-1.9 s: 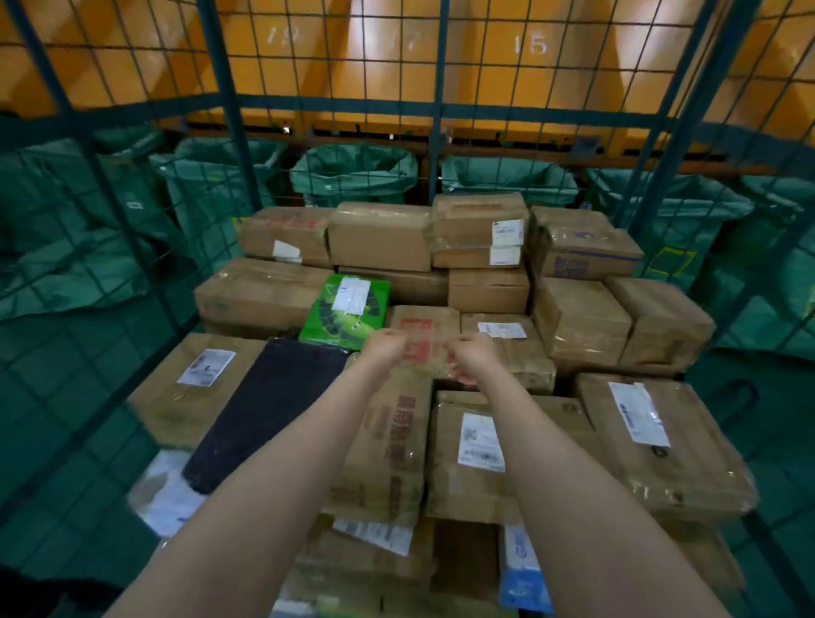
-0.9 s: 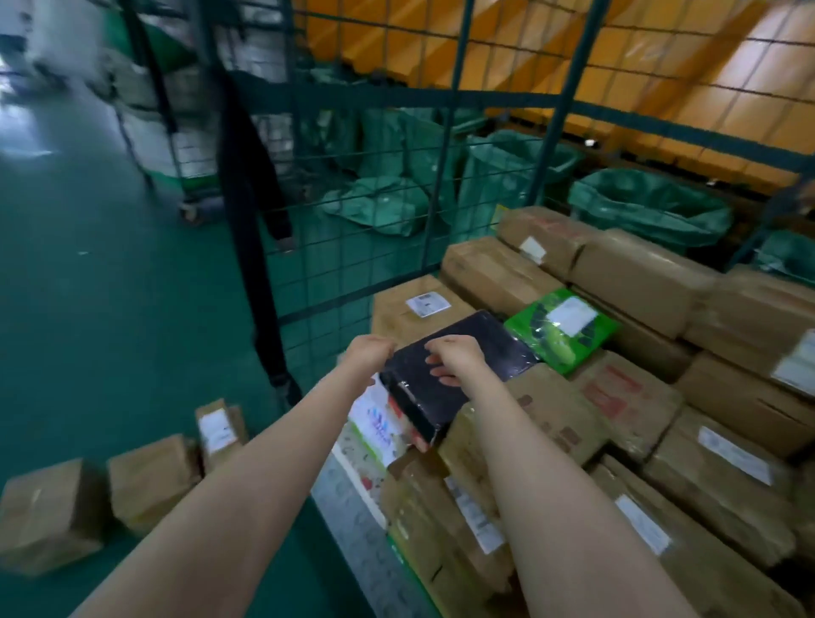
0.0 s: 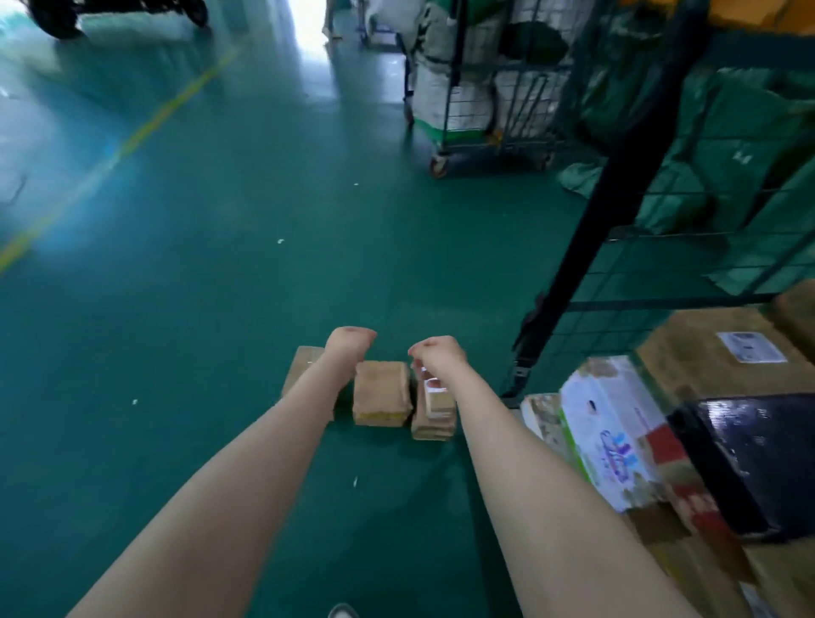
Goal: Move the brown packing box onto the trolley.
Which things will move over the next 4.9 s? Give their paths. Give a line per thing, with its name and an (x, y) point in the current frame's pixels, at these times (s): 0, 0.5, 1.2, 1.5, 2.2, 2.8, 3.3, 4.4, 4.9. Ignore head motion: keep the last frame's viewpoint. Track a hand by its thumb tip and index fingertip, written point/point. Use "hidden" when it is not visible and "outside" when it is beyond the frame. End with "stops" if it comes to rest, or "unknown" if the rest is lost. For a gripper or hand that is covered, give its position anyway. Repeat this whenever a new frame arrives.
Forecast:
brown box with clear tape seam: (303, 370) (303, 370) (303, 370) (303, 370) (308, 344) (338, 274) (417, 320) outside outside
left hand: (369, 339)/(372, 336) (284, 331)/(293, 329) (277, 328)/(282, 331) (283, 365)/(284, 366) (287, 345)/(279, 349) (306, 267)/(298, 265) (370, 299)/(366, 291) outside outside
right hand: (416, 356)/(409, 361) (344, 331)/(334, 336) (323, 343)/(316, 349) (321, 371)/(320, 375) (320, 347)/(326, 348) (344, 283)/(357, 288) (414, 333)/(427, 348) outside outside

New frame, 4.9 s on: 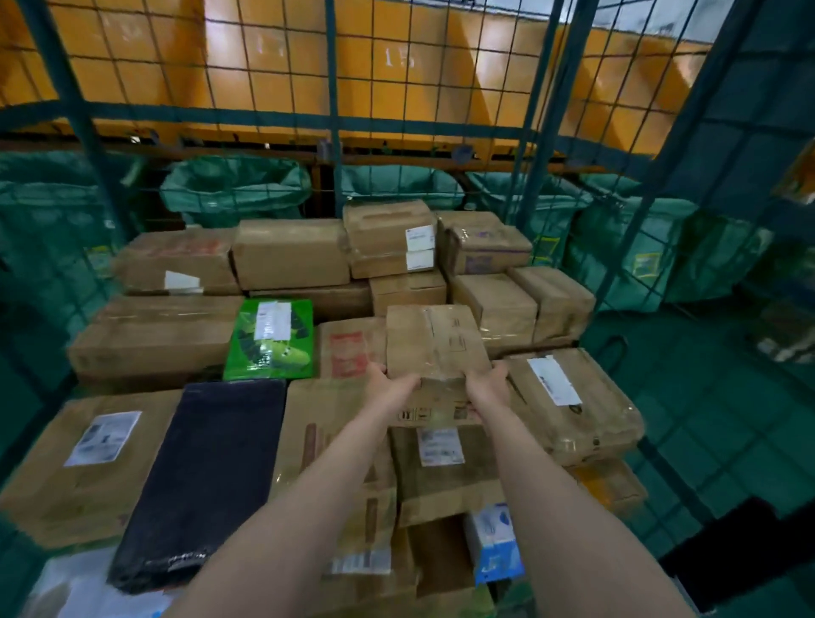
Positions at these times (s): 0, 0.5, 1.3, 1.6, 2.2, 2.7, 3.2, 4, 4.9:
brown box with clear tape seam: (436, 359) (440, 318) (433, 314) (435, 320) (435, 320) hidden hidden hidden hidden
left hand: (416, 374)/(388, 364) (440, 318)/(414, 322) (450, 304)/(418, 315) (401, 320)/(392, 327) (142, 583)/(151, 588) unknown
right hand: (469, 366)/(494, 362) (470, 315)/(486, 309) (452, 316)/(475, 310) (407, 319)/(422, 309) (202, 525)/(218, 494) outside unknown

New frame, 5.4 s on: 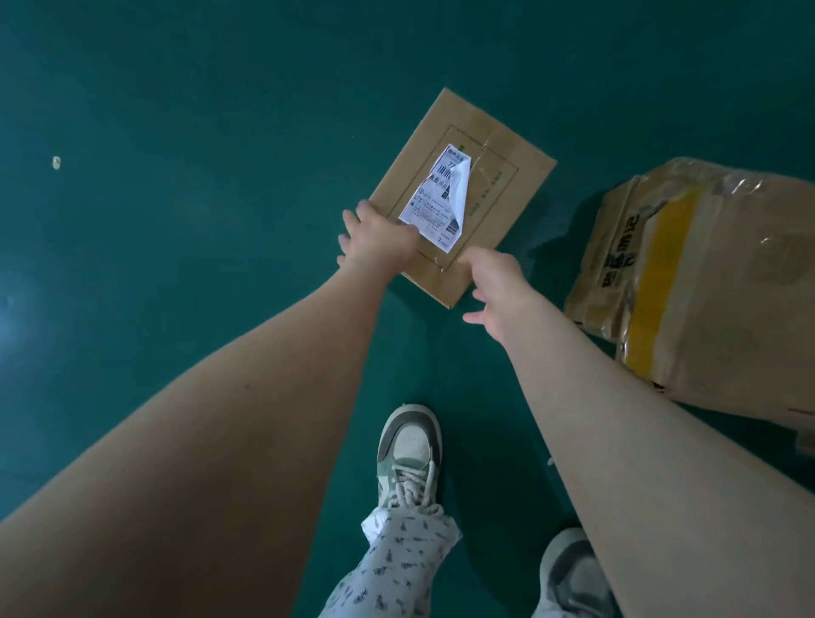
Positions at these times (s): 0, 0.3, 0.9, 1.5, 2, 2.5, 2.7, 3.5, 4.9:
brown box with peeling white label: (456, 194) (464, 201) (585, 9) hidden hidden hidden hidden hidden hidden
left hand: (403, 226)/(361, 206) (405, 226)/(384, 218) outside unknown
right hand: (462, 266)/(470, 260) (457, 262)/(505, 246) (643, 101)/(763, 53) unknown

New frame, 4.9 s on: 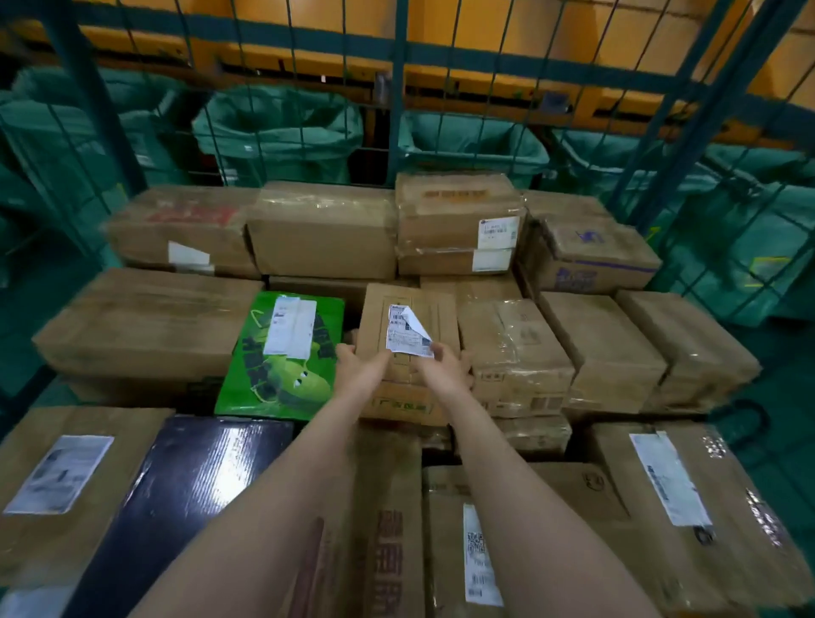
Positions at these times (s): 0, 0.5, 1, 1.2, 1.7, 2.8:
brown box with peeling white label: (407, 347) (404, 359) (408, 374) (408, 374) (408, 374) hidden
left hand: (390, 350)/(360, 351) (389, 372)/(340, 377) (250, 442)/(259, 449) (172, 523)/(184, 501) outside unknown
right hand: (414, 358)/(427, 342) (419, 372)/(425, 363) (309, 412)/(315, 410) (243, 473)/(245, 480) outside unknown

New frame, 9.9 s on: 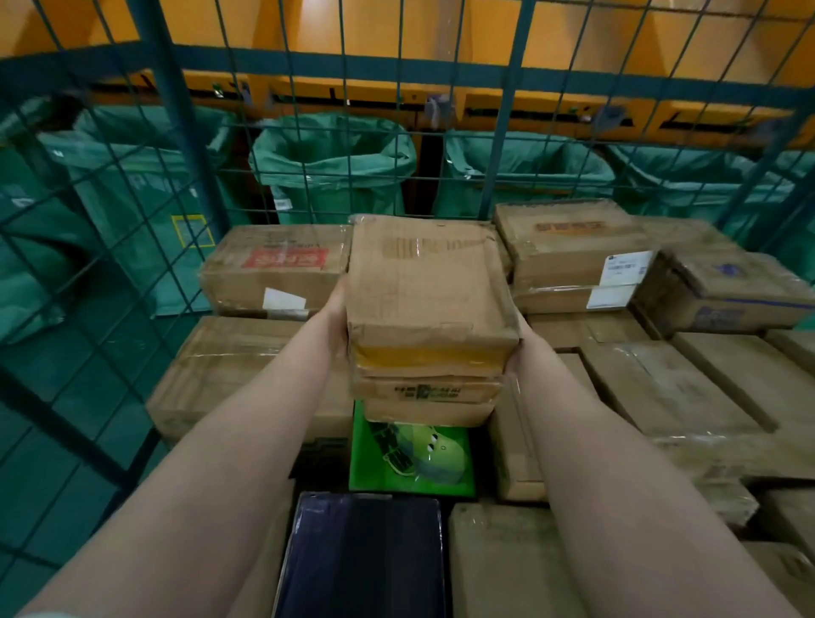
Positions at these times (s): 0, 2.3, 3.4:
brown box with yellow tape: (428, 291) (188, 528) (166, 583)
small taped brown box with black lettering: (424, 396) (302, 350) (302, 350)
left hand: (371, 276)/(392, 296) (91, 502)/(117, 511) outside
right hand: (481, 291)/(465, 327) (250, 499)/(265, 498) (244, 570)/(254, 550)

